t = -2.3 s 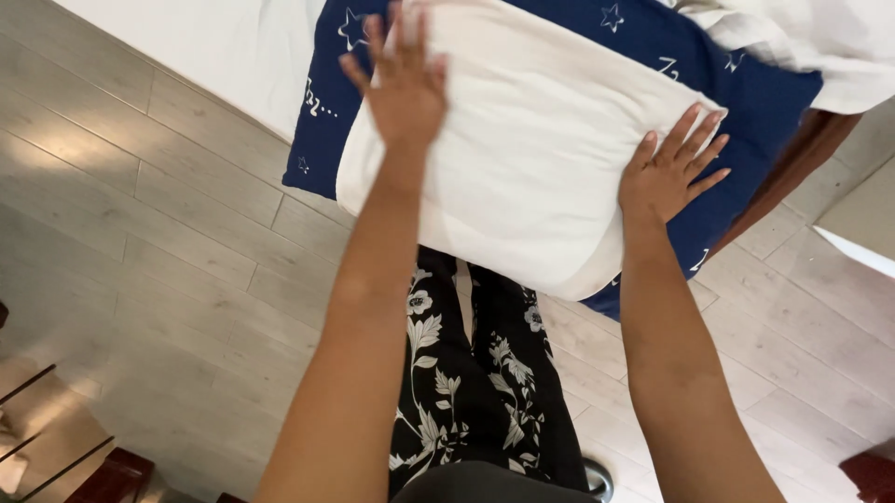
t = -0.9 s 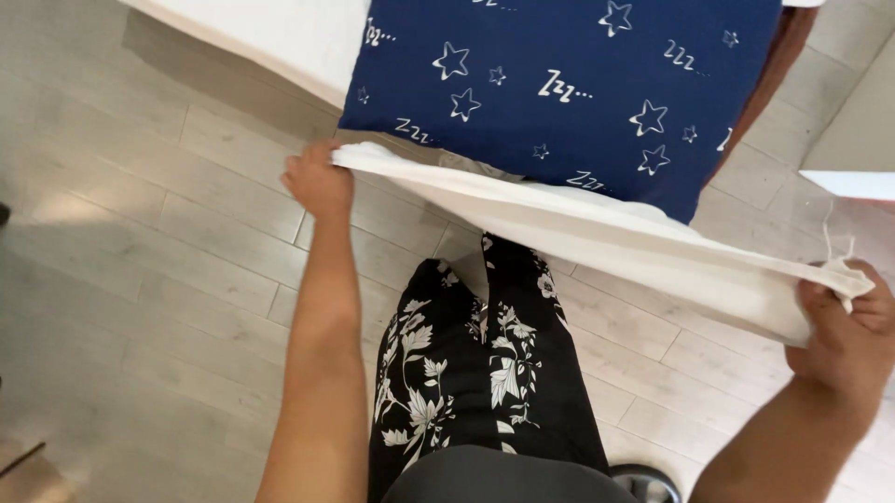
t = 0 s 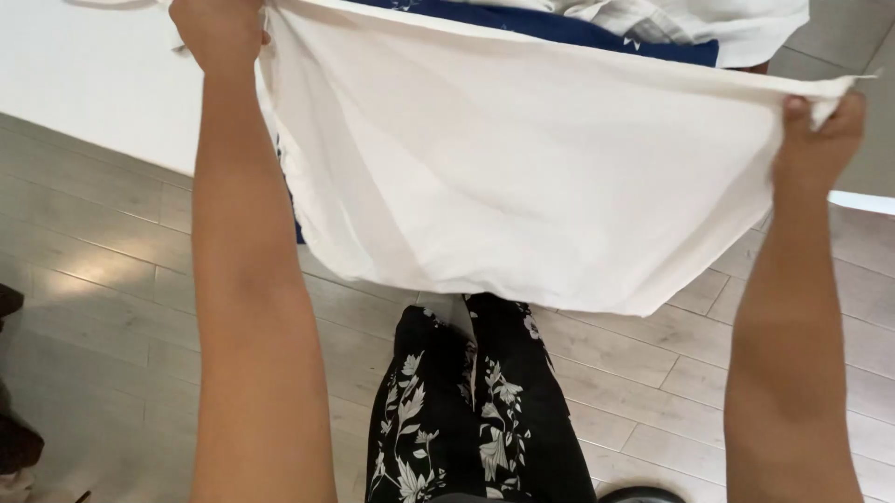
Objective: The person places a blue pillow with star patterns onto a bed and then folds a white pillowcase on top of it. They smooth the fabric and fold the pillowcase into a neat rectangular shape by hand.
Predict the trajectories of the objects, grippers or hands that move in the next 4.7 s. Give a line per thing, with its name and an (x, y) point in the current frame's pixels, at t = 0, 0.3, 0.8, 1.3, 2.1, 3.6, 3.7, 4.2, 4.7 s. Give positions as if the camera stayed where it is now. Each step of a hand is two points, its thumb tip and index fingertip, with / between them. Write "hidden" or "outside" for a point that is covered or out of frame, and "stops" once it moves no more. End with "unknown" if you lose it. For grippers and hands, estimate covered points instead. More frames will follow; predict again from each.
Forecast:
white pillowcase: (531, 165) (513, 157) (506, 160) (506, 160) (506, 160) (516, 187) (530, 188) (590, 207) (619, 207)
left hand: outside (317, 24)/outside (489, 137)/(489, 95) (345, 92)/(328, 64) (517, 228)/(521, 190) (318, 239)/(313, 219) (378, 238)/(347, 208) (649, 347)/(658, 294) (597, 82)/(591, 80)
right hand: (797, 102)/(812, 100) (754, 85)/(793, 78) (598, 145)/(621, 112) (390, 226)/(389, 183) (604, 165)/(641, 145) (684, 321)/(693, 315) (692, 328)/(702, 323) (689, 320)/(665, 308) (665, 301)/(680, 278)

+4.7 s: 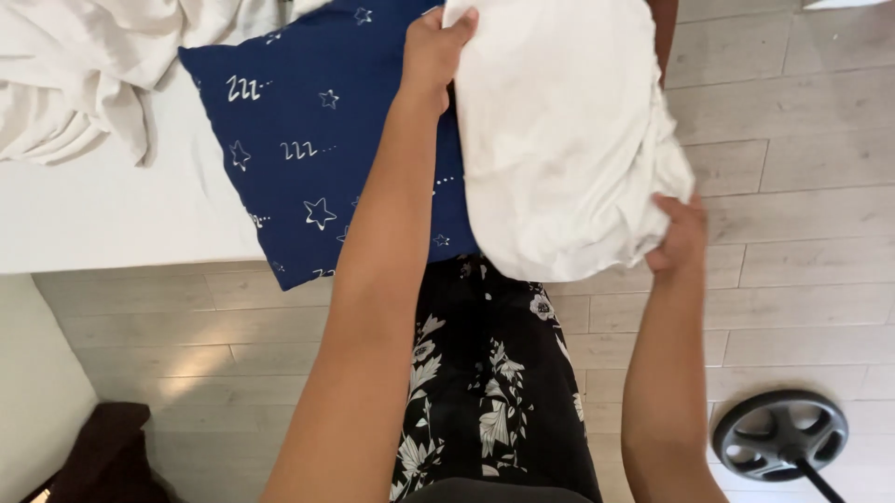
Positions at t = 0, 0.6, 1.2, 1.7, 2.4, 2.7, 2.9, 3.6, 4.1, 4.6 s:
white pillowcase: (562, 123) (375, 96) (387, 135) (402, 125) (394, 143) (400, 145) (386, 155) (390, 129) (395, 136) (364, 143)
left hand: (477, 12)/(478, 13) (309, 272)/(273, 262) (248, 235)/(259, 231) (260, 121)/(227, 121) (261, 193)/(244, 186) (258, 160)/(242, 155) (217, 180)/(209, 170) (315, 260)/(321, 263) (289, 287)/(296, 295) (342, 211)/(322, 189)
right hand: (653, 196)/(664, 166) outside (532, 136)/(547, 124) (501, 71)/(522, 43) outside (461, 2)/outside (505, 5)/(506, 0) (539, 179)/(542, 168) (582, 162)/(584, 172) (480, 150)/(469, 135)

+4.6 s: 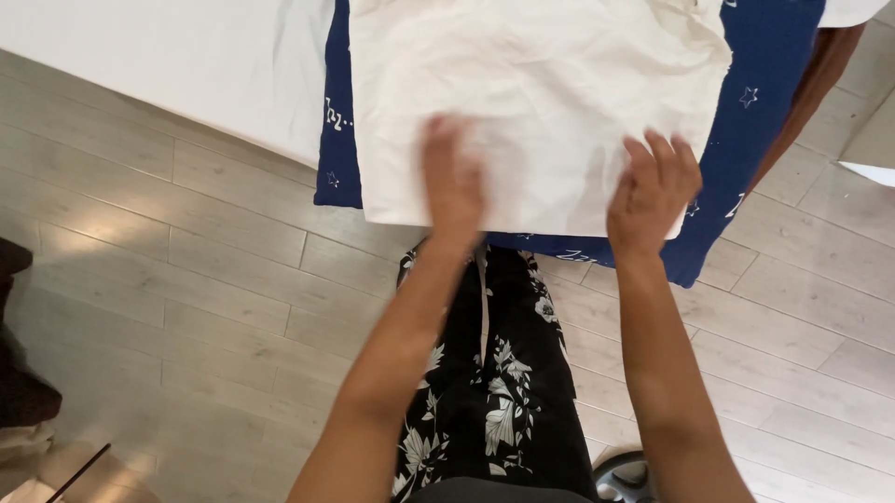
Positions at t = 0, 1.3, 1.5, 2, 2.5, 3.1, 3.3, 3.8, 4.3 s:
left hand: (476, 156)/(462, 122) (617, 67)/(609, 20) (621, 60)/(632, 6) (541, 27)/outside (390, 99)/(367, 72) (446, 98)/(411, 75) (621, 182)/(622, 139) (426, 95)/(395, 66) (383, 66)/(345, 33)
right hand: (631, 160)/(630, 141) (605, 17)/outside (609, 22)/outside (600, 19)/outside (600, 26)/outside (617, 136)/(639, 103) (612, 130)/(645, 104) (543, 122)/(560, 77) (596, 23)/outside

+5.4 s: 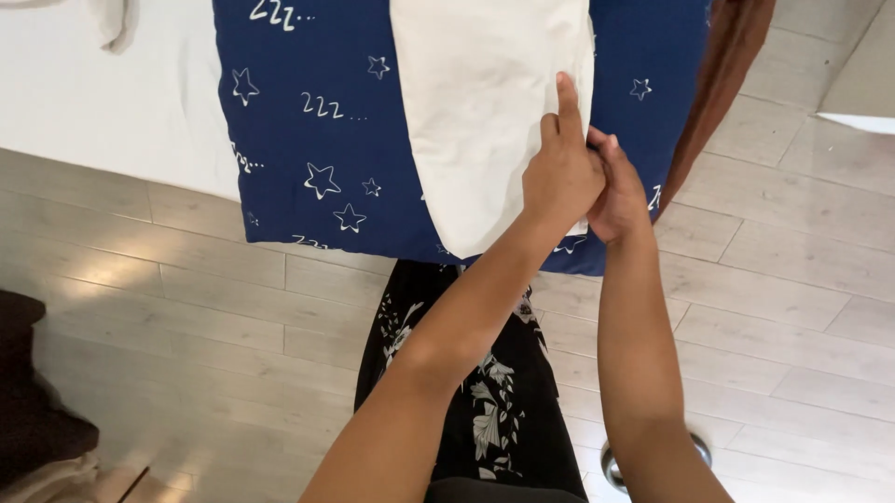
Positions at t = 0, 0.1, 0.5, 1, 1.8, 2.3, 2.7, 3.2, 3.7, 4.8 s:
white pillowcase: (496, 101) (498, 99) (501, 102) (489, 118) (482, 156) (482, 156) (482, 156) (482, 156) (494, 141) (449, 140)
left hand: (592, 152)/(558, 76) (604, 161)/(576, 94) (424, 49)/(375, 2) (365, 35)/(355, 8) (544, 203)/(559, 153) (417, 93)/(410, 52) (430, 95)/(413, 52) (404, 114)/(387, 70) (380, 81)/(375, 54) (391, 107)/(381, 62)
right hand: (616, 135)/(582, 125) (616, 135)/(578, 128) (573, 182)/(605, 160) (590, 194)/(622, 171) (544, 154)/(571, 120) (419, 176)/(427, 135) (567, 183)/(599, 154) (572, 170)/(604, 141) (609, 140)/(641, 114) (503, 143)/(550, 106)

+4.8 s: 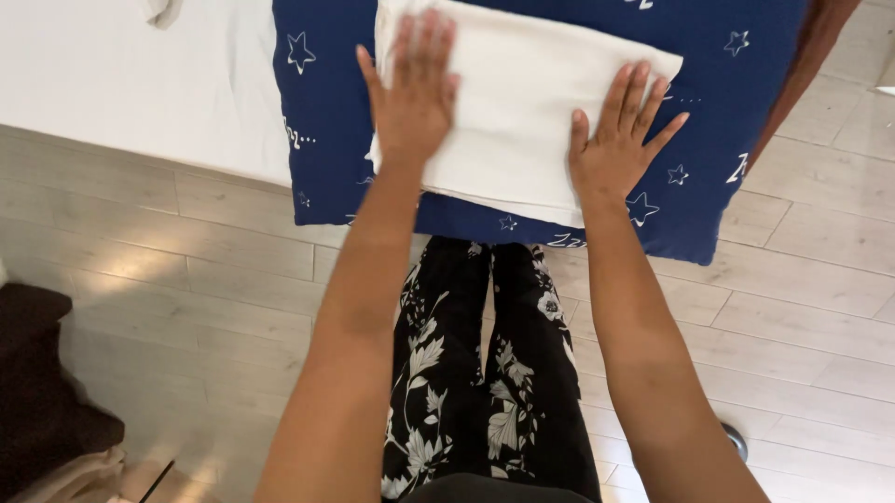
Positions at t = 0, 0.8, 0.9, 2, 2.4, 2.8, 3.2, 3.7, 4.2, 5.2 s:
white pillowcase: (515, 109) (580, 123) (584, 127) (582, 128) (584, 134) (588, 125) (595, 126) (636, 68) (543, 83) (541, 88)
left hand: (456, 73)/(446, 24) (560, 198)/(562, 107) (593, 206)/(598, 124) (515, 228)/(502, 187) (497, 230)/(501, 228) (516, 191)/(498, 174) (503, 215)/(496, 237) (464, 125)/(480, 109) (436, 176)/(436, 173) (439, 156)/(438, 158)
right hand: (577, 109)/(628, 68) (508, 220)/(525, 172) (519, 227)/(540, 183) (571, 119)/(601, 76) (571, 122)/(603, 77) (550, 129)/(582, 101) (529, 103)/(548, 110) (672, 137)/(684, 87) (631, 146)/(659, 145) (619, 140)/(615, 149)

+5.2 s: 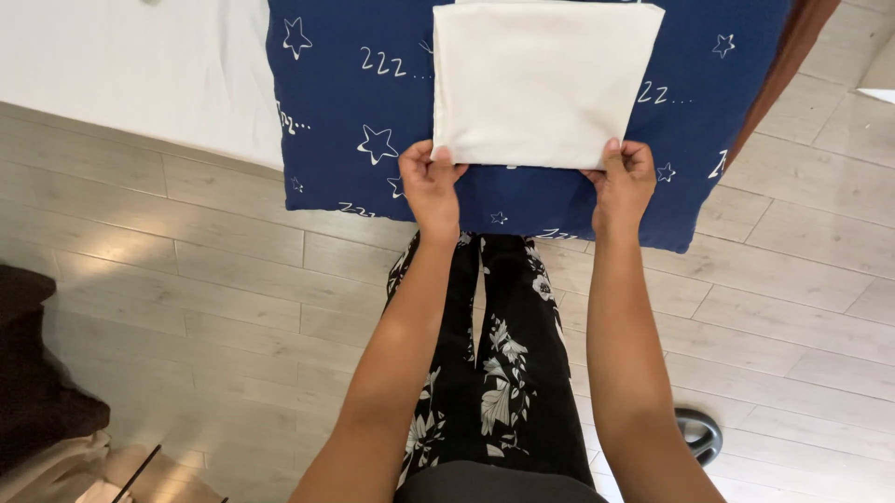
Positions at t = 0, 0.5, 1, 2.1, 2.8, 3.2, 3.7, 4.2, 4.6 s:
white pillowcase: (540, 84) (540, 86) (537, 85) (535, 79) (534, 84) (580, 227) (650, 325) outside outside
left hand: (437, 149)/(437, 151) (624, 190)/(633, 129) unknown
right hand: (615, 138)/(611, 147) (622, 127)/(610, 133) (605, 105)/(595, 108) (604, 85)/(598, 86) (593, 133)/(637, 116) (638, 214)/(591, 153) (756, 389)/(702, 298) outside outside

